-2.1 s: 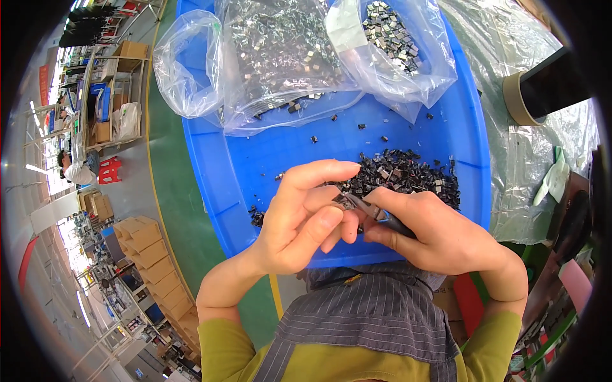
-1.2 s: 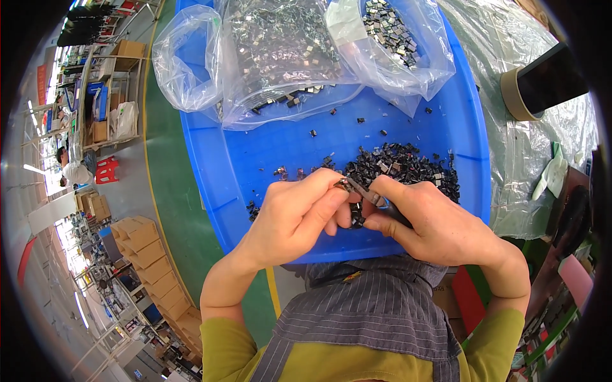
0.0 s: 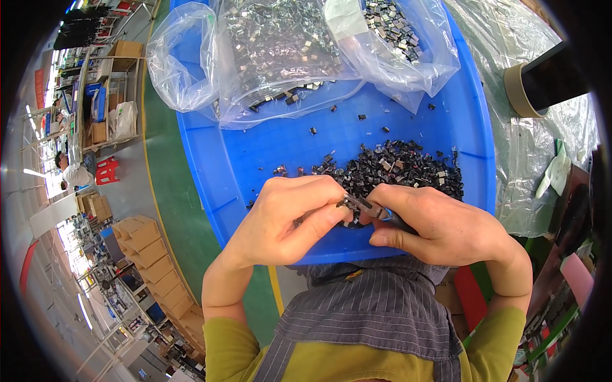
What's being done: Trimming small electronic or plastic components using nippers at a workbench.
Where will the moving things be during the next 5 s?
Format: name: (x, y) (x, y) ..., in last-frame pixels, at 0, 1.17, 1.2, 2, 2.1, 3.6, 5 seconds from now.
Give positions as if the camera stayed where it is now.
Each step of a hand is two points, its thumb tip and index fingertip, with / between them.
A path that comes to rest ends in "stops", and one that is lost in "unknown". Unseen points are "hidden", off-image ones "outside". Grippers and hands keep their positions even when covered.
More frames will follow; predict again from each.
metal nippers with dark handles: (377, 211) (385, 195) (384, 196) (379, 196) (377, 198) (373, 193) (371, 192)
small metal and black connector: (345, 202) (348, 179) (347, 181) (345, 198) (343, 200) (338, 196) (336, 194)
left hand: (341, 213)/(341, 211) (330, 189)/(342, 173) (331, 190)/(340, 177) (335, 201)/(339, 200) (336, 210)/(338, 203) (326, 201)/(326, 186) (322, 196)/(321, 179)
right hand: (376, 241)/(373, 214) (380, 218)/(382, 193) (381, 218)/(383, 193) (401, 191)/(389, 177) (400, 192)/(390, 181) (409, 184)/(379, 152) (396, 184)/(381, 144)

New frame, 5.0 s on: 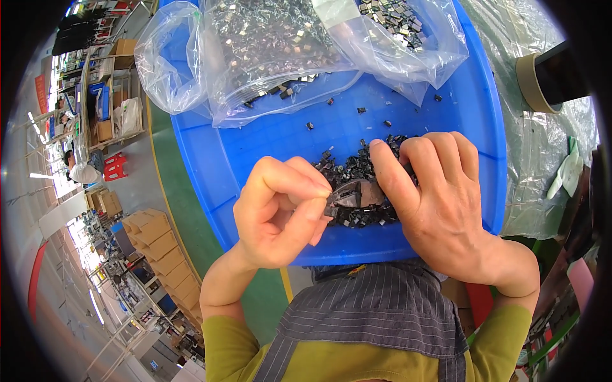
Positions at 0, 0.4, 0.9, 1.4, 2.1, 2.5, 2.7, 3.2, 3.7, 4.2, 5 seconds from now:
metal nippers with dark handles: (370, 193) (369, 193) (366, 193) (383, 170) (395, 200) (447, 200) (435, 189) (436, 187) (416, 206) (391, 171) (401, 179)
small metal and black connector: (330, 198) (332, 198) (328, 202) (331, 196) (331, 181) (318, 165) (334, 192) (346, 230) (355, 230) (356, 212) (358, 185)
left hand: (315, 199)/(311, 183) (317, 198)/(317, 187) (326, 173)/(330, 156) (313, 179)/(320, 155) (320, 176)/(324, 155) (304, 174)/(301, 158) (311, 202)/(316, 194) (321, 236)/(334, 242) (344, 236)/(354, 218) (341, 194)/(353, 169) (358, 199)/(350, 164)
right hand: (398, 184)/(380, 142) (399, 187)/(381, 149) (394, 187)/(389, 165) (395, 189)/(388, 159) (417, 207)/(406, 168) (438, 211)/(437, 172) (431, 204)/(433, 167) (432, 201)/(430, 173) (430, 210)/(421, 188) (427, 174)/(405, 136) (426, 180)/(404, 142)

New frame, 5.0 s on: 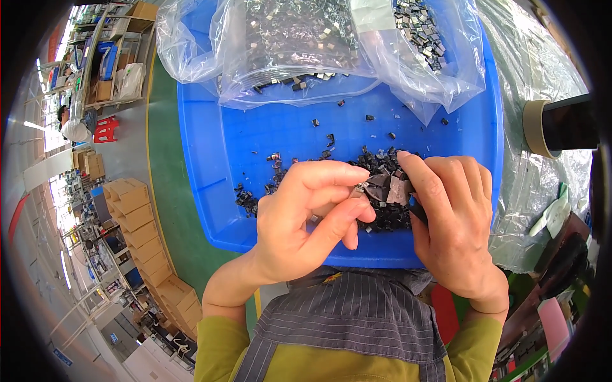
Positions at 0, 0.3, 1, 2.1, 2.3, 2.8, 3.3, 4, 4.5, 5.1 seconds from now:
metal nippers with dark handles: (397, 191) (396, 192) (394, 194) (391, 192) (389, 192) (398, 184) (393, 189) (404, 190) (419, 193) (418, 192)
left hand: (355, 203)/(354, 167) (354, 202)/(355, 168) (354, 204)/(360, 170) (353, 200)/(356, 168) (349, 199)/(354, 166) (181, 48)/(181, 38) (300, 97)/(302, 84) (364, 190)/(366, 159) (379, 194)/(387, 153) (380, 196)/(391, 154)
right hand: (420, 196)/(407, 157) (418, 198)/(407, 157) (415, 200)/(408, 167) (416, 198)/(405, 165) (414, 208)/(400, 177) (410, 207)/(403, 176) (405, 207)/(400, 177) (397, 207)/(394, 174) (399, 211)/(396, 169) (398, 209)/(398, 165)

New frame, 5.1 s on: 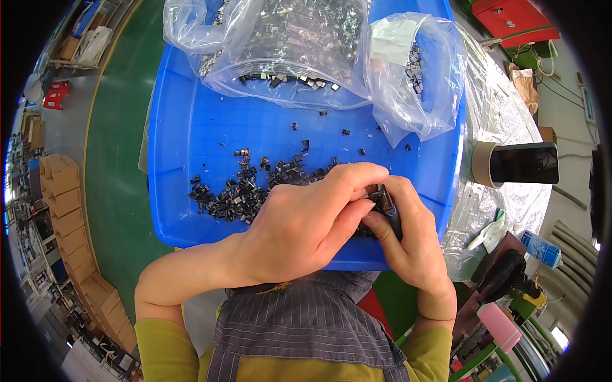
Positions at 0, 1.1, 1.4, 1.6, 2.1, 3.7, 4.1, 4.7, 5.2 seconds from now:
metal nippers with dark handles: (386, 203) (387, 213) (378, 223) (373, 223) (371, 217) (376, 213) (375, 199) (367, 206) (363, 211)
small metal and black connector: (374, 195) (364, 198) (362, 202) (361, 205) (359, 200) (369, 207) (355, 187) (345, 187) (334, 200)
left hand: (363, 202)/(386, 166) (357, 201)/(371, 164) (349, 204)/(347, 185) (346, 205)/(351, 189) (343, 198)/(342, 186) (353, 193)/(375, 174) (351, 194)/(358, 171) (338, 175)/(348, 174) (336, 185)/(348, 183)
right hand: (365, 217)/(371, 178) (365, 231)/(371, 211) (361, 238)/(364, 219) (359, 239)/(361, 218) (358, 236)/(357, 213) (363, 235)/(365, 211) (367, 219)/(372, 191) (382, 211)/(379, 176) (379, 211)/(371, 180)

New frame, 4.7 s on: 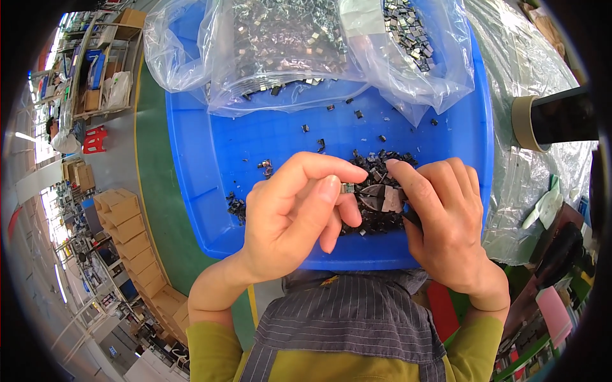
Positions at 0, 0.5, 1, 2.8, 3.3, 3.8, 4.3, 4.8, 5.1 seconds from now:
metal nippers with dark handles: (390, 199) (387, 205) (380, 220) (372, 227) (370, 225) (368, 224) (373, 219) (386, 193) (389, 199)
small metal and black connector: (347, 188) (344, 201) (338, 219) (335, 232) (334, 229) (333, 226) (338, 221) (351, 192) (351, 191)
left hand: (331, 178)/(354, 172) (340, 186)/(360, 180) (335, 201)/(361, 187) (343, 218)/(365, 175) (336, 210)/(364, 171) (331, 206)/(363, 166) (332, 199)/(358, 192) (334, 182)/(356, 173) (333, 193)/(354, 173)
right hand: (411, 201)/(396, 165) (407, 201)/(389, 170) (400, 215)/(387, 184) (399, 215)/(381, 185) (399, 215)/(376, 182) (398, 214)/(377, 182) (400, 215)/(377, 183) (407, 198)/(392, 175) (415, 209)/(390, 171)

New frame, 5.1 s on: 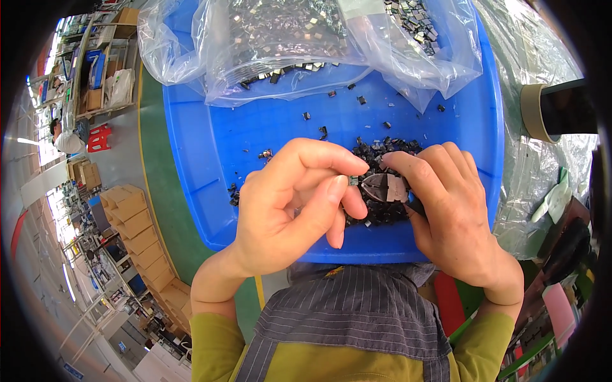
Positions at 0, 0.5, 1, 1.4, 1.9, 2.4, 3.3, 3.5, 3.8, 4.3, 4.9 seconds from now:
metal nippers with dark handles: (395, 189) (391, 192) (390, 194) (388, 196) (385, 204) (395, 190) (392, 188) (393, 189) stops
small metal and black connector: (353, 180) (352, 188) (353, 188) (348, 197) (344, 206) (350, 175) (352, 186) (353, 188) (351, 190) stops
left hand: (334, 183)/(356, 161) (336, 175)/(352, 171) (339, 174)/(353, 173) (343, 184)/(356, 173) (333, 190)/(363, 175) (338, 173)/(354, 164) (345, 191)/(352, 164) (344, 194)/(353, 166) unknown

